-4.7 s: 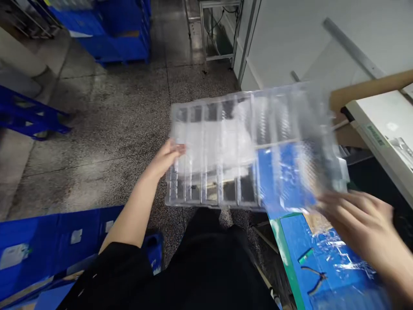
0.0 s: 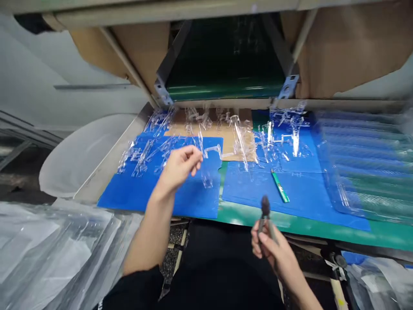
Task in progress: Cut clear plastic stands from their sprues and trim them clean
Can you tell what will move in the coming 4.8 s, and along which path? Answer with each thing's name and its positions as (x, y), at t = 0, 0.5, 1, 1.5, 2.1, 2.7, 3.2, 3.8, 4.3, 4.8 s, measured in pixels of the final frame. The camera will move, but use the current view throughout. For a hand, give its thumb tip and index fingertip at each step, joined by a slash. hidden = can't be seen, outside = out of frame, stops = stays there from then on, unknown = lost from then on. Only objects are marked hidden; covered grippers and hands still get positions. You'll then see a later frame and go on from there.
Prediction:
grey-handled cutting pliers: (266, 217) (209, 226) (221, 223) (242, 220) (242, 222) (240, 220) (242, 215) (260, 237) (249, 219) (239, 218)
clear plastic stand: (203, 162) (193, 197) (209, 201) (231, 200) (231, 202) (229, 202) (216, 187) (210, 173) stops
clear plastic stand: (241, 142) (223, 183) (244, 193) (263, 194) (264, 195) (265, 199) (258, 183) (257, 187) (239, 192) (229, 196)
clear zigzag sprue runner: (218, 152) (210, 194) (229, 200) (247, 199) (247, 199) (246, 200) (241, 186) (244, 189) (257, 190) (245, 192)
left hand: (208, 150)/(201, 161) (189, 194)/(189, 204) (209, 198)/(207, 209) (232, 194)/(228, 205) (233, 196)/(229, 207) (232, 196)/(227, 207) (220, 181)/(213, 189) (254, 176)/(253, 181) (244, 186)/(237, 194) (231, 189)/(227, 199)
right hand: (262, 229)/(257, 229) (202, 236)/(204, 239) (215, 233)/(216, 235) (238, 228)/(237, 232) (239, 231)/(238, 235) (236, 231)/(238, 238) (238, 222)/(243, 230) (257, 247)/(260, 254) (247, 226)/(245, 229) (235, 226)/(235, 229)

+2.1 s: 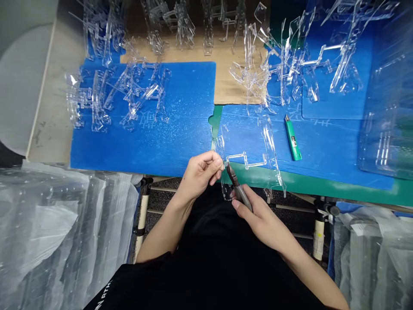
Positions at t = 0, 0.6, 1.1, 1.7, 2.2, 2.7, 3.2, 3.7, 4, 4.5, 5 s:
grey-handled cutting pliers: (237, 187) (235, 185) (238, 178) (258, 200) (247, 183) (234, 181) (233, 182) (244, 168) (285, 172) (331, 120) (329, 123)
green craft knife: (293, 139) (293, 139) (293, 139) (293, 139) (293, 139) (293, 139) (293, 139) (293, 139) (293, 139) (293, 139) (281, 129)
clear plastic stand: (223, 164) (221, 164) (206, 143) (197, 125) stops
clear plastic stand: (272, 154) (272, 160) (265, 137) (263, 143) (235, 150) (221, 155) (220, 160) (228, 150) (210, 133) (202, 134) (202, 134)
clear zigzag sprue runner: (246, 159) (244, 160) (240, 141) (243, 145) (263, 149) (243, 152) (244, 157) (252, 117) (252, 117) (247, 116) hidden
left hand: (225, 158)/(220, 171) (223, 158)/(218, 171) (210, 135)/(200, 146) (259, 126)/(258, 134) (243, 142)/(232, 153) (223, 148)/(218, 160) (223, 151)/(216, 164) (243, 140)/(228, 150) (220, 136)/(218, 136) (249, 119)/(248, 127) unknown
right hand: (232, 198)/(231, 200) (228, 200)/(230, 205) (231, 188)/(239, 194) (253, 213)/(256, 218) (243, 194)/(241, 195) (228, 194)/(228, 195) (226, 199)/(229, 202) (241, 175)/(242, 185) (276, 177)/(280, 176) (320, 127)/(347, 119) (280, 131)/(285, 129)

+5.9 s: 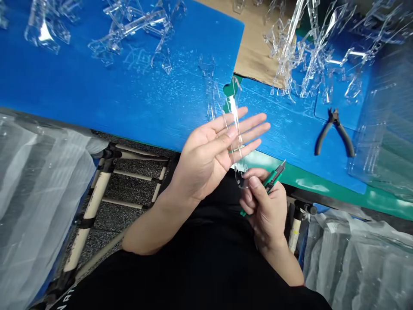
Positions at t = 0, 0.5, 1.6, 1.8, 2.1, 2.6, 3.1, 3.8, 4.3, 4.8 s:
green craft knife: (266, 186) (269, 168) (266, 174) (261, 182) (259, 191) (263, 183) (248, 188) (247, 198) (257, 174) (272, 186)
clear plastic stand: (236, 133) (229, 167) (221, 181) (219, 176) (217, 176) (217, 190) (222, 181) (222, 187) (221, 195) (187, 156)
left hand: (242, 115)/(250, 109) (240, 185)/(248, 178) (238, 192)/(248, 193) (238, 186)/(246, 188) (239, 185)/(245, 188) (242, 195)/(253, 196) (238, 186)/(242, 201) (243, 192)/(235, 204) (245, 194)/(241, 207) (187, 144)/(217, 170)
right hand: (247, 175)/(242, 178) (275, 174)/(264, 167) (270, 179)/(263, 170) (273, 190)/(265, 179) (271, 204)/(265, 187) (275, 192)/(266, 180) (263, 203)/(261, 183) (267, 212)/(261, 189) (270, 186)/(263, 172) (256, 193)/(261, 178)

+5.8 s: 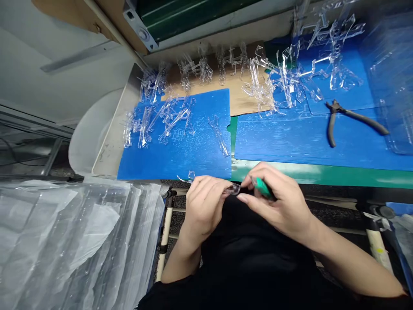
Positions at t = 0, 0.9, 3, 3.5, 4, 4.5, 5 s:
green craft knife: (262, 187) (249, 200) hidden (269, 167) (264, 178) (268, 171) (260, 189)
clear plastic stand: (219, 136) (219, 136) (222, 128) (220, 155) (243, 193) (237, 187) (236, 188)
left hand: (227, 191)/(234, 190) (226, 198)/(227, 196) (242, 135)/(233, 140) (224, 170)/(229, 160) (245, 188)/(248, 178) (238, 189)/(244, 186) (236, 188)/(241, 187)
right hand: (240, 192)/(243, 185) (248, 205)/(249, 206) unknown

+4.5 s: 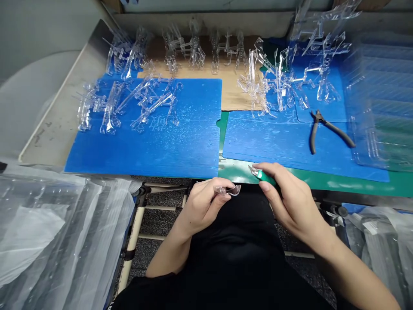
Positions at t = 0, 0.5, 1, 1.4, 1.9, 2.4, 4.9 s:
green craft knife: (263, 176) (253, 194) (260, 174) (253, 184) (243, 206) (245, 208) (248, 155)
clear plastic stand: (226, 189) (224, 190) (228, 197) (229, 200) (229, 203) (233, 205) hidden
left hand: (229, 193)/(235, 190) (226, 192)/(232, 191) (234, 200)/(237, 198) (232, 206)/(237, 205) (229, 209)/(233, 217) (230, 209)/(234, 218) unknown
right hand: (257, 183)/(248, 170) (257, 201)/(242, 188) (259, 177)/(248, 169) (257, 190)/(244, 175) (255, 213)/(235, 189) (257, 215)/(236, 193) (250, 145)/(240, 151)

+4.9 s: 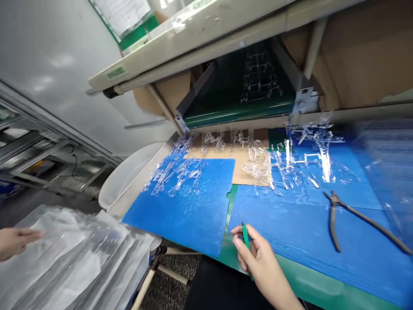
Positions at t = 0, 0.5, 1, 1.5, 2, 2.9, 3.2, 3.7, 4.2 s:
grey-handled cutting pliers: (340, 211) (340, 211) (340, 211) (336, 231) (239, 293) (233, 270) (237, 267) (241, 273) (252, 274)
green craft knife: (246, 239) (323, 217) (377, 213) stops
clear sprue with two stands: (261, 90) (261, 90) (245, 144) (226, 203) (226, 221) (239, 238) (244, 241) (247, 245) (260, 244)
right hand: (236, 236)/(232, 236) (323, 219)/(321, 204) (349, 208)/(365, 195) (332, 252)/(349, 238) (227, 306)/outside (219, 281)/(224, 292) (225, 281)/(227, 290) (233, 293)/(231, 297) (248, 297)/(246, 302)

